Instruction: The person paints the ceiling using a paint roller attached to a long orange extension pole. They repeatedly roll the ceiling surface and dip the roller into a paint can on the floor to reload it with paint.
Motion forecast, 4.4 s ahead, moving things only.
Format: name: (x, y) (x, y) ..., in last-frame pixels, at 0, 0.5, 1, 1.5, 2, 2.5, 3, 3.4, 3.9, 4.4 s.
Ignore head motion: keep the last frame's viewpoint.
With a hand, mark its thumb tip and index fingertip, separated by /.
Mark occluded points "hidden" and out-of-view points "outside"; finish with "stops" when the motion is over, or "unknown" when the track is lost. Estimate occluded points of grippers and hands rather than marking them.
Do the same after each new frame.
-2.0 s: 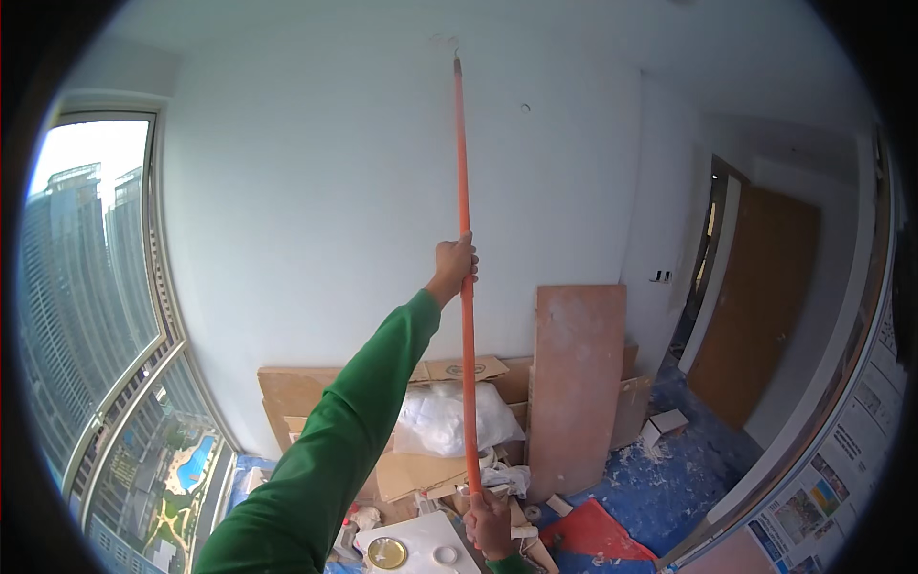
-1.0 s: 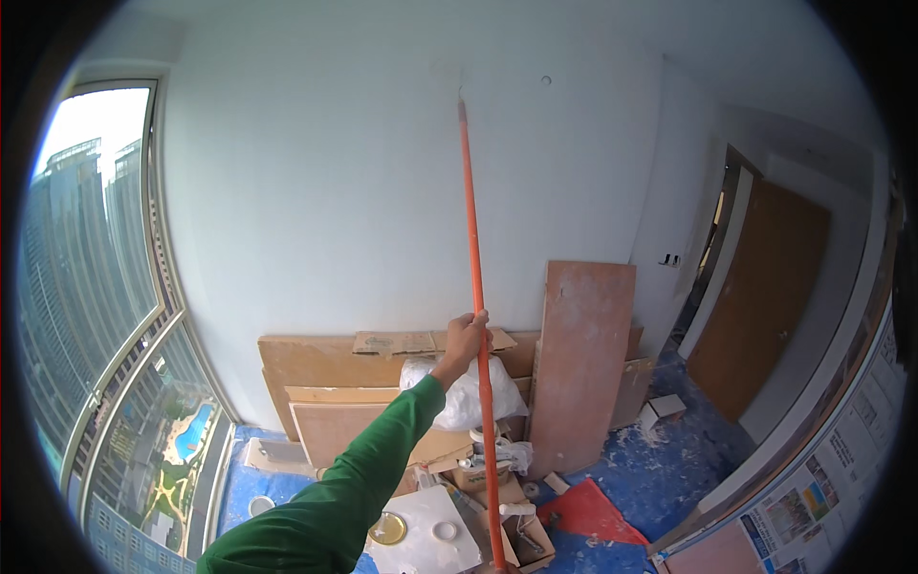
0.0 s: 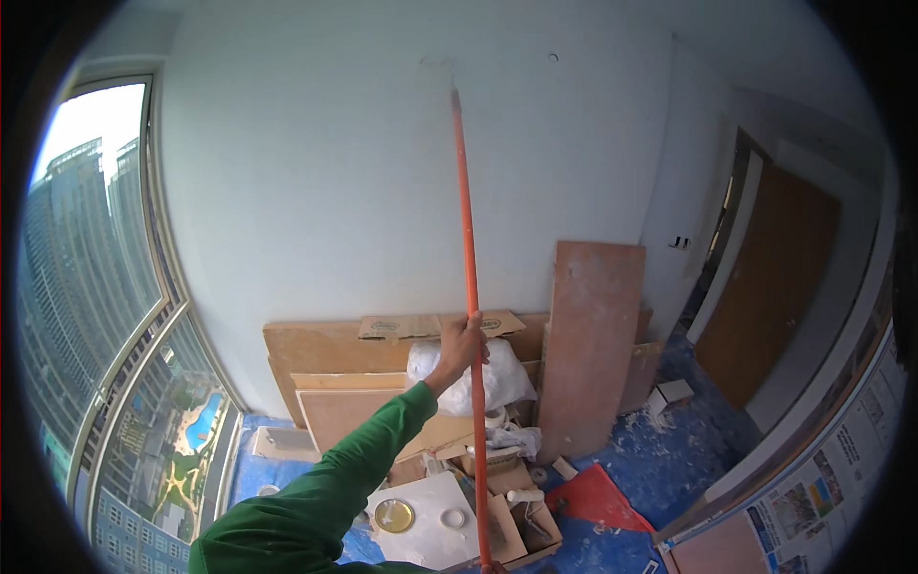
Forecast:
paint roller on orange extension pole: (475, 342) (471, 241) (459, 184) (454, 257) (454, 380) (478, 386) (471, 307) (480, 389) (490, 411) (496, 315)
left hand: (479, 314)/(484, 329) (478, 193)/(481, 214) (470, 134)/(470, 158) (459, 204)/(458, 227) (454, 337)/(456, 358) (478, 344)/(480, 363) (468, 247)/(481, 267) (472, 343)/(486, 362) (486, 374)/(497, 392) (491, 259)/(504, 280)
right hand: (485, 568)/(481, 565) (473, 473)/(464, 473) (455, 399)/(451, 406) (473, 528)/(467, 526) outside (491, 555)/(486, 553) (487, 538)/(478, 536) outside (495, 553)/(490, 552) (506, 540)/(501, 540)

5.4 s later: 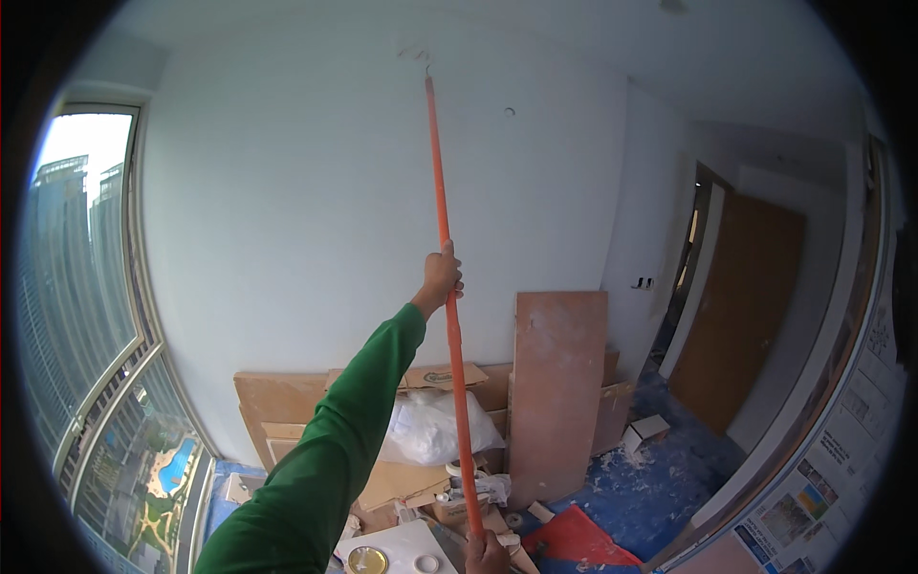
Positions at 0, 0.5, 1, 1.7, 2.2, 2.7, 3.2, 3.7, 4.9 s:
paint roller on orange extension pole: (450, 294) (513, 394) (520, 360) (519, 428) (541, 344) (530, 429) (528, 361) (534, 342) (550, 329)
left hand: (449, 240)/(460, 265) (510, 338)/(517, 362) (510, 302)/(518, 323) (514, 377)/(519, 400) (533, 283)/(539, 306) (527, 383)/(534, 407) (524, 305)/(528, 330) (525, 282)/(532, 307) (538, 272)/(545, 295)
right hand: (472, 535)/(475, 532) outside outside outside (553, 562)/(547, 562) outside (527, 571)/(519, 569) (555, 532)/(541, 532) (567, 500)/(555, 497)

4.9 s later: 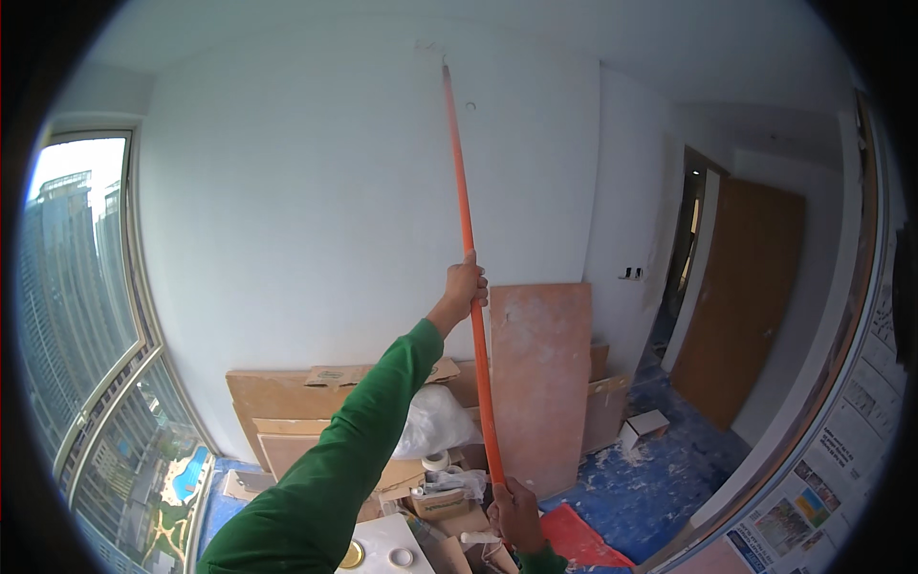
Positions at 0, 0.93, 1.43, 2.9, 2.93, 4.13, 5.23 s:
paint roller on orange extension pole: (476, 304) (451, 381) (463, 320) (462, 443) (459, 442) (415, 369) (394, 247)
left hand: (471, 250)/(480, 273) (448, 332)/(457, 357) (462, 264)/(471, 289) (455, 397)/(465, 421) (451, 395)/(461, 419) (415, 310)/(421, 333) (409, 184)/(414, 206)
right hand: (497, 485)/(488, 482) (472, 557)/(467, 554) (483, 512)/(472, 511) outside outside outside (400, 464)/(408, 474)

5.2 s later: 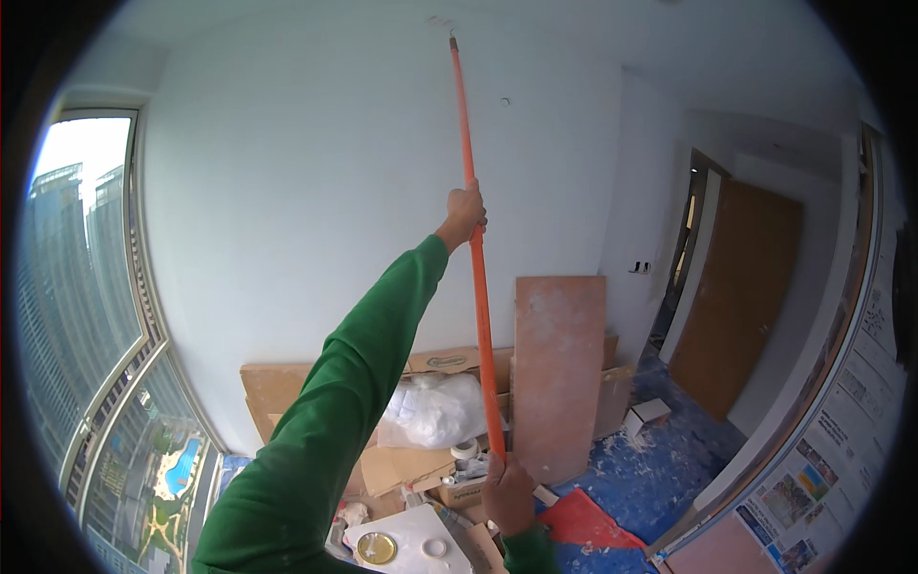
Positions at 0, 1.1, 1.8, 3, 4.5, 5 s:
paint roller on orange extension pole: (476, 241) (493, 401) (512, 227) (494, 410) (507, 473) (522, 428)
left hand: (476, 177)/(480, 200) (493, 350)/(502, 372) (507, 170)/(509, 192) (488, 363)/(496, 386) (499, 445)/(512, 463) (500, 384)/(517, 402)
right hand: (493, 456)/(495, 465) outside (527, 429)/(516, 442) outside outside outside

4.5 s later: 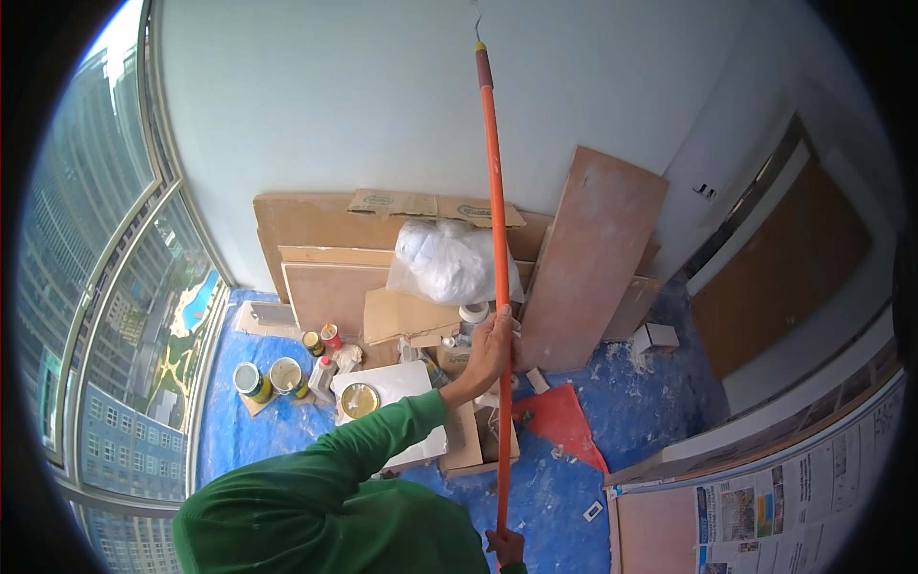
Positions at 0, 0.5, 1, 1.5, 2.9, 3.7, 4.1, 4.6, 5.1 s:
paint roller on orange extension pole: (505, 344) (537, 299) (512, 236) (504, 247) (506, 341) (434, 421) (397, 462) (313, 411) (258, 357)
left hand: (506, 309)/(514, 335) (528, 240)/(541, 268) (507, 177)/(517, 205) (500, 193)/(509, 221) (508, 292)/(511, 318) (421, 404)/(419, 402) (390, 450)/(389, 455) (318, 405)/(322, 409) (265, 361)/(271, 365)
right hand: (492, 532)/(490, 540) (535, 522)/(527, 527) (512, 474)/(513, 474) (504, 475)/(502, 479) (501, 545)/(503, 548) (547, 509)/(554, 507) (546, 533)/(551, 539) (425, 466)/(440, 466) (279, 346)/(281, 329)

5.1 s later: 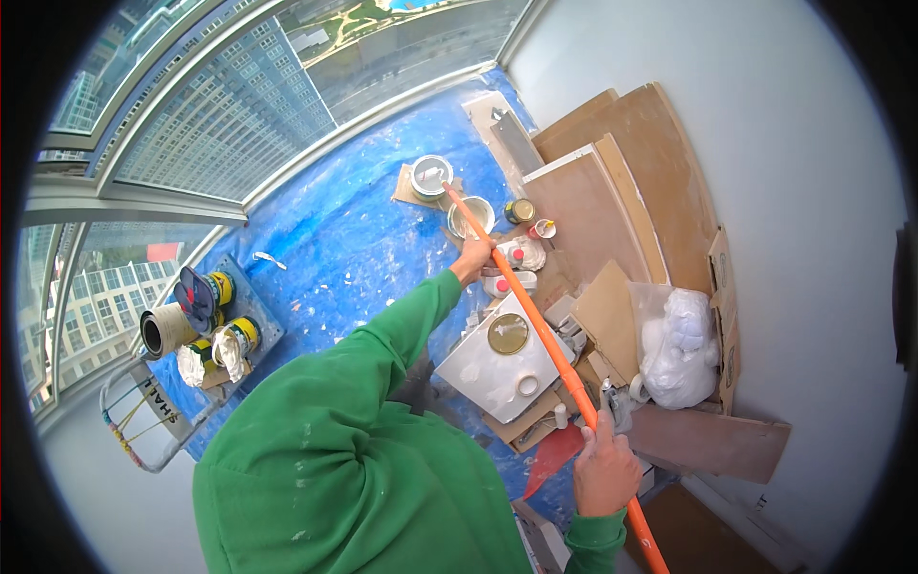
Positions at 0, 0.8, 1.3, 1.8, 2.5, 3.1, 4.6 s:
paint roller on orange extension pole: (516, 287) (521, 236) (512, 239) (518, 260) (492, 372) (452, 413) (631, 505)
left hand: (496, 243)/(496, 248) (488, 199)/(490, 203) (485, 203)/(489, 207) (488, 221)/(493, 224) (480, 319)/(487, 329) (446, 347)/(445, 348) (647, 530)/(653, 522)
right hand: (588, 435)/(607, 416) (564, 281)/(567, 268) (559, 289)/(561, 267) (565, 332)/(566, 304) (521, 519)/(537, 506) (463, 501)/(471, 492) (451, 531)/(443, 527)

